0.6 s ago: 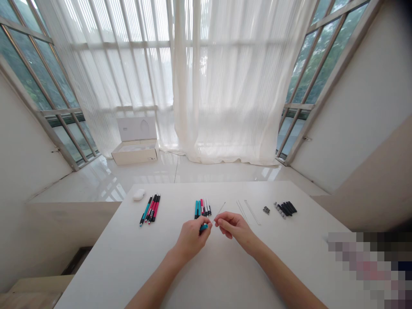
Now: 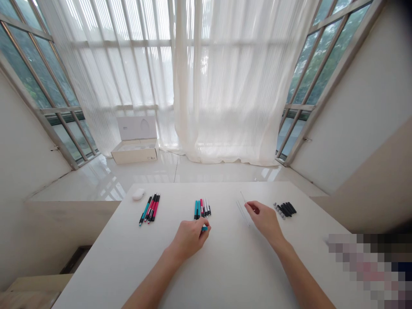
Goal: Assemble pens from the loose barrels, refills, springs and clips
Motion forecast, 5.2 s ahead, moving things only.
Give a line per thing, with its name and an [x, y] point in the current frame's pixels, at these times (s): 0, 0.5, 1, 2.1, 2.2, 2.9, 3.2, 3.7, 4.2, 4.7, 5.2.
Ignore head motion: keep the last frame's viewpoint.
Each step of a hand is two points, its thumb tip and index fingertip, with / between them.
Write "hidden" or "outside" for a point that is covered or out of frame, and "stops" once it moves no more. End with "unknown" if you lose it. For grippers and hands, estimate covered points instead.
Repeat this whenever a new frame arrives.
teal pen barrel: [204, 229] [204, 229] [202, 220] [190, 210] stops
thin white refill: [244, 200] [247, 208] hidden hidden hidden hidden hidden [242, 211] stops
red pen barrel: [155, 209] [155, 209] [155, 209] [155, 209] [155, 209] [168, 206] [172, 207] [208, 228] stops
black pen grip: [158, 198] [158, 198] [158, 198] [158, 198] [158, 198] [169, 199] [179, 201] [216, 228] [213, 230] stops
silver pen tip: hidden hidden hidden hidden hidden [169, 195] [183, 198] hidden hidden hidden hidden
left hand: [207, 228]/[208, 230] [203, 229]/[206, 230] [205, 227]/[206, 221] [184, 211]/[187, 202] [170, 209]/[172, 201] [164, 215]/[174, 209] [168, 213]/[176, 202] [210, 230]/[212, 229] [210, 235]/[211, 232] [210, 231]/[208, 232] [207, 231]/[206, 233]
right hand: [245, 204]/[245, 208] [247, 209]/[248, 213] [243, 211]/[246, 211] [242, 211]/[242, 212] [241, 210]/[242, 211] [240, 209]/[241, 212] [238, 209]/[238, 212] [220, 225]/[218, 225] [218, 226]/[223, 240] [218, 226]/[222, 239] [217, 230]/[217, 233]

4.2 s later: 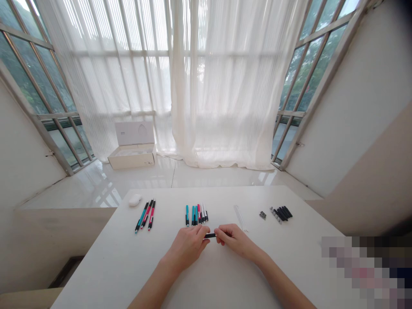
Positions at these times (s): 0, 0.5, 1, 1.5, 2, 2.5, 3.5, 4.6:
silver pen tip: hidden hidden hidden hidden [213, 235] [222, 223] [282, 223] [281, 225]
right hand: [215, 231]/[220, 245] [215, 232]/[220, 245] [214, 236]/[214, 239] [215, 235]/[216, 244] [214, 237]/[214, 241] [224, 224]/[221, 223] [282, 226]/[284, 227] [213, 236]/[215, 247]

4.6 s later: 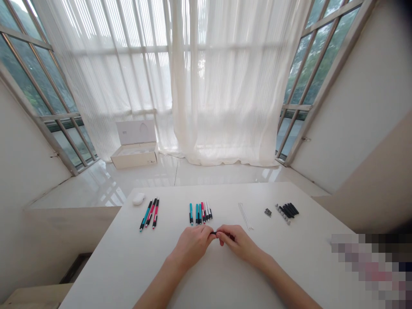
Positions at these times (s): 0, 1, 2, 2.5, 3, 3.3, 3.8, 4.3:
black pen grip: [214, 233] [213, 232] [225, 221] [225, 221] [224, 222] [226, 219] [220, 228] [215, 225]
left hand: [214, 235]/[211, 238] [211, 236]/[211, 234] [209, 230]/[209, 233] [211, 231]/[212, 228] [213, 232]/[216, 233] stops
right hand: [218, 235]/[220, 245] [217, 231]/[218, 235] [225, 223]/[223, 220] [226, 223]/[224, 220] [226, 224]/[225, 221] [226, 221]/[228, 220] [219, 232]/[215, 229] [230, 219]/[229, 220]

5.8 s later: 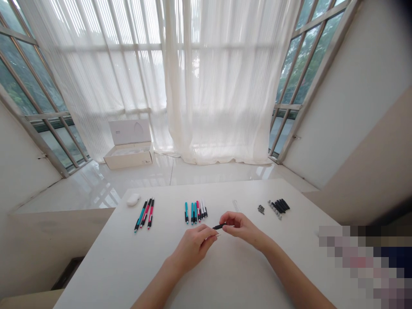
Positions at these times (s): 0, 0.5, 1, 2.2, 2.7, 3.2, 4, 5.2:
red pen barrel: [205, 239] [205, 244] [206, 243] [203, 236] [204, 233] [203, 232] [201, 236] [199, 222]
black pen grip: [219, 227] [287, 204] hidden [314, 216] [326, 217] [333, 218] hidden [286, 217]
thin white refill: [217, 235] [217, 236] [217, 238] [215, 227] [214, 226] [214, 225] [215, 229] [244, 205]
left hand: [215, 237]/[219, 238] [214, 239]/[218, 240] [214, 241]/[217, 241] [211, 233]/[211, 237] [209, 230]/[208, 234] [208, 231]/[208, 236] [209, 233]/[210, 238] [200, 226]/[206, 219]
right hand: [223, 227]/[222, 225] [288, 203]/[290, 203] [287, 207]/[289, 209] [212, 231]/[211, 231] unknown

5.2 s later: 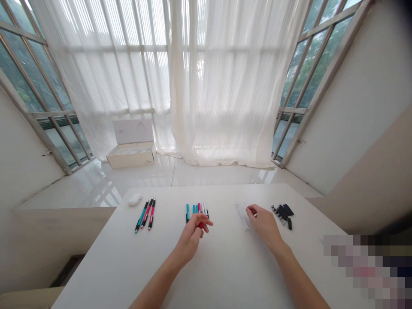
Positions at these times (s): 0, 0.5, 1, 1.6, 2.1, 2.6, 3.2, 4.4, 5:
red pen barrel: [202, 225] [190, 217] [179, 211] [186, 214] stops
red pen with black grip: [152, 215] [152, 215] [152, 215] [152, 215] [156, 208] [164, 213] [199, 239] [208, 238] [208, 238]
thin white refill: [247, 209] hidden hidden hidden hidden hidden [246, 218] stops
left hand: [202, 229]/[208, 222] [192, 212]/[189, 207] [181, 206]/[180, 206] [162, 210]/[164, 205] [156, 219]/[167, 213] [158, 220]/[164, 208] [194, 226]/[201, 224] [209, 238]/[208, 239] [209, 240]/[210, 240]
right hand: [247, 208]/[246, 212] [243, 209]/[242, 212] [236, 212]/[235, 215] [235, 214]/[233, 218] [233, 214]/[231, 218] [232, 217]/[229, 221] [223, 222]/[220, 225] [216, 235]/[218, 244] [216, 235]/[219, 245]

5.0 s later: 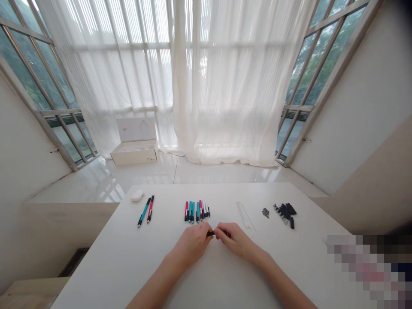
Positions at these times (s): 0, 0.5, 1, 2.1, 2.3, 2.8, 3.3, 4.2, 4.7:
silver pen tip: [215, 233] [216, 230] [215, 229] [285, 223] [286, 225] [286, 222] [286, 226] stops
right hand: [216, 231]/[219, 241] [215, 231]/[214, 233] [215, 231]/[213, 232] [285, 224]/[286, 226] [288, 228]/[288, 229] [286, 221]/[291, 222] [219, 228]/[221, 233] [215, 232]/[214, 232] [216, 231]/[213, 230]

